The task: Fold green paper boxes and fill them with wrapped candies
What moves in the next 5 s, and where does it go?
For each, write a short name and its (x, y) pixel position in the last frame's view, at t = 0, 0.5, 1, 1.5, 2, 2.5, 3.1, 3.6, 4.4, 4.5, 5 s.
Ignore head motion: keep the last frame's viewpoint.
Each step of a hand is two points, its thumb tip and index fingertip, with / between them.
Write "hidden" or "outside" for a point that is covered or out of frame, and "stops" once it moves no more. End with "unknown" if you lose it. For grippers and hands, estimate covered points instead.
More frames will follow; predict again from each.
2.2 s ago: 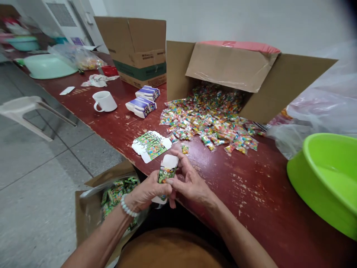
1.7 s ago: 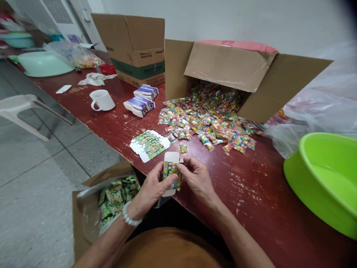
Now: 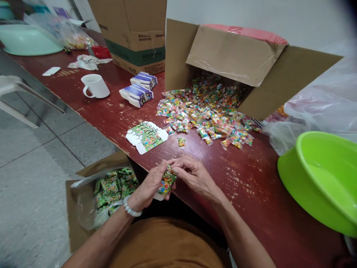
green printed paper box: (166, 182) (162, 168) (157, 159) (166, 177) (164, 179) (163, 178) (146, 177) hidden hidden hidden hidden
green printed paper box: hidden hidden hidden hidden hidden hidden hidden (150, 143) (152, 143) (161, 161) (161, 185)
small wrapped candy: (181, 141) (181, 139) (175, 156) (170, 163) hidden hidden hidden hidden hidden hidden hidden
left hand: (168, 161)/(179, 163) (167, 163)/(163, 154) (155, 164)/(147, 159) (171, 188)/(175, 169) (168, 162)/(174, 168) (159, 154)/(177, 156) (145, 160)/(153, 158) (137, 147)/(132, 137) (152, 147)/(146, 148) (157, 158)/(150, 159) (163, 198)/(175, 197)
right hand: (171, 170)/(170, 174) (181, 142)/(180, 134) (173, 155)/(178, 153) (174, 161)/(172, 162) (170, 164)/(169, 157) (169, 163)/(168, 166) (160, 181)/(165, 157) (172, 169)/(171, 164) (174, 161)/(176, 153) (175, 158)/(177, 150) (164, 178)/(168, 154)

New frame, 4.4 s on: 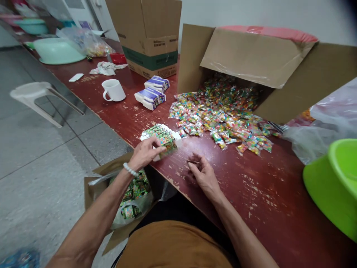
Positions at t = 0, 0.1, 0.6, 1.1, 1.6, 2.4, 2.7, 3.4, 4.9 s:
green printed paper box: (166, 145) (176, 164) (179, 190) (178, 182) (184, 178) (183, 190) (186, 187) (187, 186) (187, 189)
left hand: (167, 149)/(160, 150) (172, 161)/(165, 161) (183, 204)/(192, 203) (192, 187)/(189, 183) (187, 178)/(182, 161) (184, 168)/(193, 170) (188, 167)/(199, 176) (190, 166)/(195, 163) (198, 200)/(194, 185)
right hand: (189, 164)/(189, 156) (190, 162)/(191, 153) (182, 182)/(184, 157) (186, 176)/(182, 175) (193, 171)/(192, 165) (192, 175)/(189, 177) (191, 171)/(191, 171) (195, 170)/(193, 173) (199, 180)/(195, 175)

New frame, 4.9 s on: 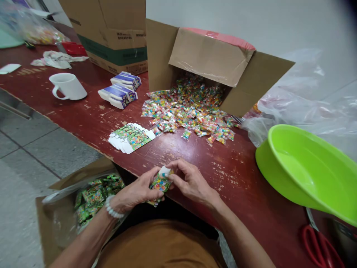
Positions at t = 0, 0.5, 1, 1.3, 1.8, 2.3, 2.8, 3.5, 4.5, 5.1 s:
green printed paper box: (158, 186) (159, 182) (158, 184) (158, 186) (158, 186) (135, 186) hidden hidden hidden hidden
green printed paper box: hidden hidden hidden hidden hidden hidden hidden (127, 138) (134, 153) (151, 179)
green printed paper box: hidden hidden hidden hidden (136, 141) (136, 141) (136, 141) (141, 149) (164, 168) (164, 168)
left hand: (168, 194)/(167, 181) (174, 185)/(174, 173) (166, 168)/(168, 171) (161, 162)/(170, 166) (156, 160)/(173, 163) (138, 167)/(145, 162) (93, 182)/(89, 175) (119, 148)/(122, 144) (136, 147)/(143, 158) (153, 188)/(166, 181)
right hand: (170, 175)/(166, 171) (169, 177)/(164, 175) (167, 170)/(168, 163) (164, 171)/(162, 174) (162, 171)/(166, 176) (151, 179)/(153, 166) (142, 141)/(150, 132) (155, 142)/(160, 143) (168, 148)/(170, 143) (157, 165)/(156, 147)

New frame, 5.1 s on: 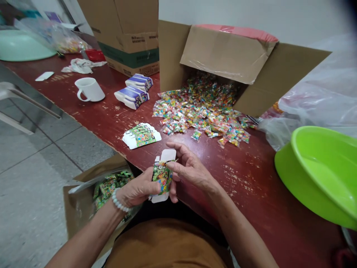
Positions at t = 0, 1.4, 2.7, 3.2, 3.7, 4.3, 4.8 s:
green printed paper box: (162, 178) (166, 185) (166, 180) (167, 180) (174, 180) (167, 181) (164, 185)
left hand: (164, 188)/(177, 181) (170, 171)/(169, 170) (169, 162)/(177, 159) (169, 163)/(176, 157) (171, 165)/(178, 161) (166, 163)/(172, 163) (166, 164)/(174, 160)
right hand: (168, 165)/(167, 146) (172, 170)/(176, 173) (175, 161)/(174, 165) (178, 159)/(176, 163) (180, 163)/(186, 161) (176, 168)/(176, 171) (172, 171)/(168, 170)

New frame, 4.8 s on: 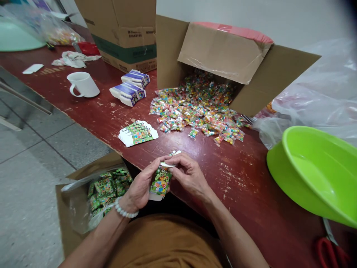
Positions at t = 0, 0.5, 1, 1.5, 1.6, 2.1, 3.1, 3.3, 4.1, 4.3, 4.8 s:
green printed paper box: (160, 182) (160, 181) (158, 180) (156, 209) (145, 217) (147, 180) (158, 185) (158, 187) (154, 186) (152, 184) (155, 188)
small wrapped candy: (193, 133) (193, 133) (193, 133) (193, 131) (193, 134) (166, 157) hidden hidden hidden hidden hidden
left hand: (163, 162)/(170, 157) (160, 156)/(175, 157) (163, 157)/(173, 159) (159, 195)/(163, 182) (144, 211)/(153, 193) (150, 185)/(156, 177) (160, 168)/(171, 172) (162, 169)/(170, 175) (157, 168)/(165, 174) (153, 168)/(163, 173) (156, 168)/(167, 168)
right hand: (168, 169)/(165, 167) (165, 166)/(166, 170) (163, 172)/(159, 173) (193, 132)/(193, 129) (192, 135)/(193, 132) (174, 150)/(176, 153) unknown

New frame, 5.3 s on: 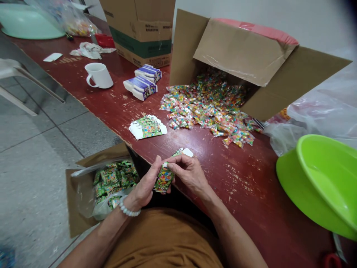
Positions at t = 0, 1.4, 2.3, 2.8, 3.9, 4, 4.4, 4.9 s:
green printed paper box: (180, 156) (177, 162) (176, 181) (175, 193) (174, 179) (174, 179) (174, 181) (173, 178)
left hand: (162, 156)/(178, 163) (180, 169)/(170, 159) (173, 178)/(166, 181) (178, 212)/(187, 196) (174, 167)/(174, 162) (174, 167)/(174, 164) (174, 161)/(179, 161) (170, 158)/(183, 161)
right hand: (167, 164)/(167, 166) (182, 162)/(189, 154) (181, 167)/(183, 160) (174, 183)/(175, 159) (182, 162)/(183, 163) (181, 163)/(183, 161) (181, 166)/(177, 167) (177, 162)/(178, 165)

